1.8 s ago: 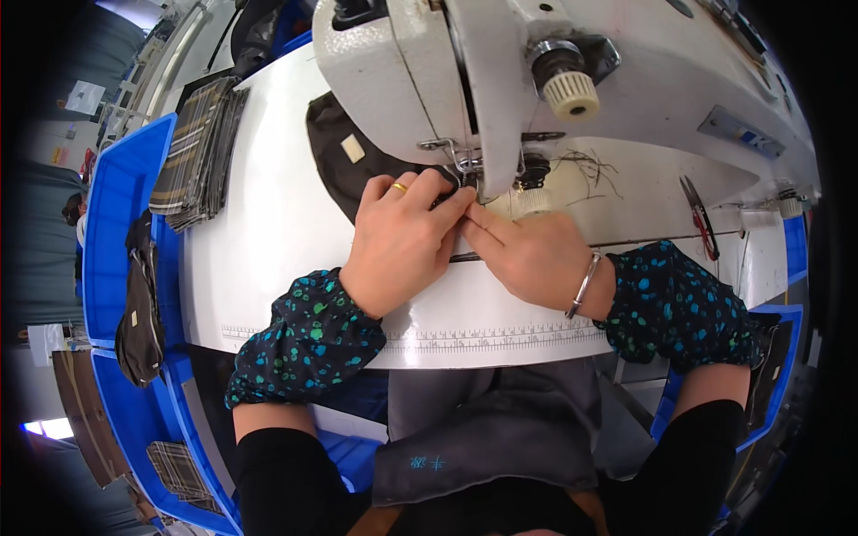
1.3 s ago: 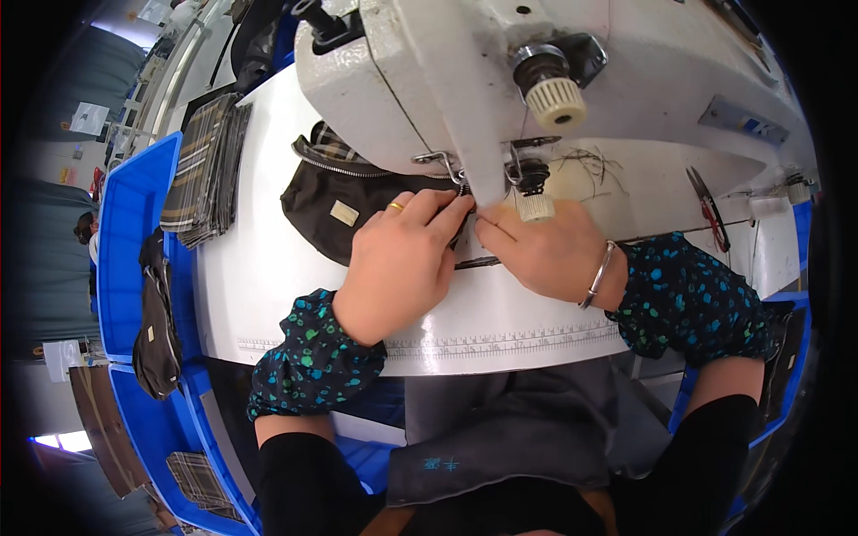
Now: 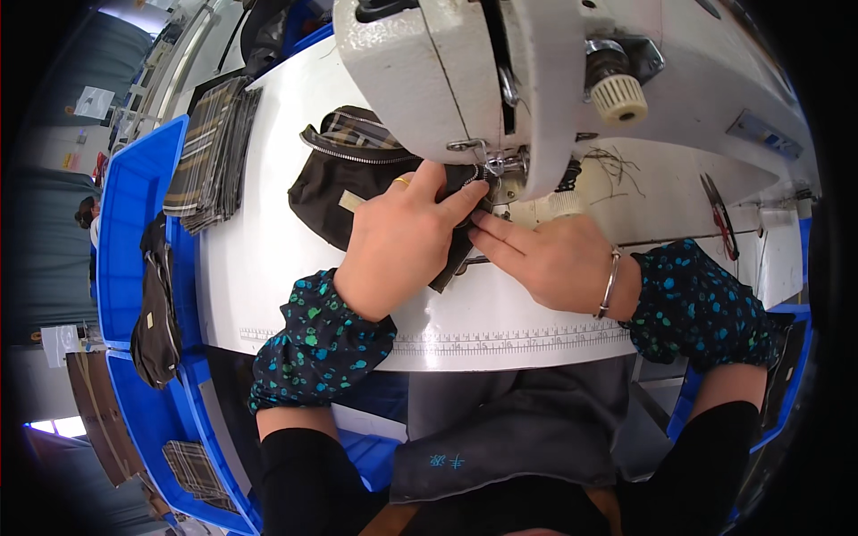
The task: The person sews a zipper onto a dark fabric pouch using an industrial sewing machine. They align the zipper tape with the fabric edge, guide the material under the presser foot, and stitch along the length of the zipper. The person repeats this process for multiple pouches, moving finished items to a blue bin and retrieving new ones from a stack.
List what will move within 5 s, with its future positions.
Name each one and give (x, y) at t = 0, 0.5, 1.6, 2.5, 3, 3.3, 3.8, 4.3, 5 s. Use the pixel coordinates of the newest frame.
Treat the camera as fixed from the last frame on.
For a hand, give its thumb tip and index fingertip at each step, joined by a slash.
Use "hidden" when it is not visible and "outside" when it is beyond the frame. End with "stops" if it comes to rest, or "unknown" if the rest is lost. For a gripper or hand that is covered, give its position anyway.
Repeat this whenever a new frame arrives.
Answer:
dark fabric zipper pouch: (373, 190) (374, 196) (386, 216) (391, 218) (388, 215) (389, 214) (387, 200) (392, 195) (391, 202)
left hand: (437, 223)/(480, 180) (455, 240)/(483, 190) (460, 250)/(483, 216) (463, 250)/(477, 228) (454, 249)/(482, 218) (467, 249)/(486, 214) (468, 227)/(493, 188) (460, 252)/(474, 222) (468, 244)/(491, 220)
right hand: (513, 258)/(477, 237) (508, 265)/(473, 249) (500, 270)/(501, 251) (511, 262)/(513, 246) (512, 275)/(502, 248) (513, 278)/(505, 249) (516, 266)/(510, 242) (515, 280)/(505, 253) (516, 277)/(506, 248)

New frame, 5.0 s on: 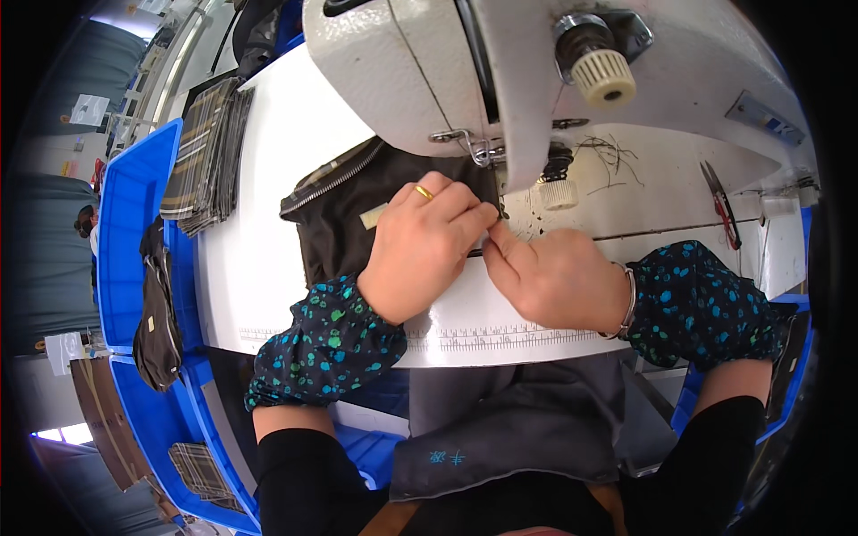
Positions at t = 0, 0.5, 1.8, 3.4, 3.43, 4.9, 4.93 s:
dark fabric zipper pouch: (385, 198) (377, 190) (373, 184) (434, 272) (434, 273) (430, 253) (431, 254)
left hand: (463, 238)/(486, 214) (457, 216)/(473, 194) (452, 197)/(481, 176) (469, 243)/(479, 197) (470, 243)/(480, 197) (491, 292)/(494, 261) (492, 292)/(494, 261)
right hand: (514, 271)/(503, 241) (512, 255)/(498, 221) (521, 233)/(521, 226) (509, 309)/(492, 275) (509, 310)/(493, 275) (519, 342)/(526, 322) (519, 341)/(526, 321)

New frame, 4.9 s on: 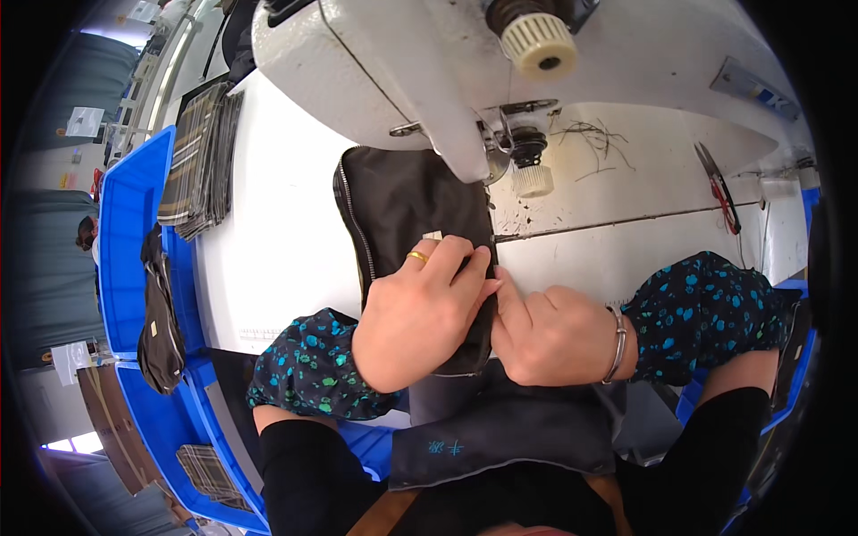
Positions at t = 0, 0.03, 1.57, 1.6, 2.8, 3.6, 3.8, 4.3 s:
dark fabric zipper pouch: (418, 248) (418, 248) (410, 179) (411, 179) (406, 177) (412, 179) (406, 173) (401, 153)
left hand: (481, 285)/(482, 253) (481, 285)/(482, 254) (459, 245)/(474, 223) (458, 247)/(474, 225) (439, 254)/(456, 235) (446, 278)/(466, 260) (453, 254)/(466, 233) (449, 227)/(463, 202)
right hand: (512, 335)/(518, 314) (511, 334)/(518, 313) (513, 273)/(506, 248) (513, 274)/(506, 249) (490, 267)/(488, 232) (513, 275)/(511, 265) (511, 248)/(513, 246) (512, 210)/(506, 199)

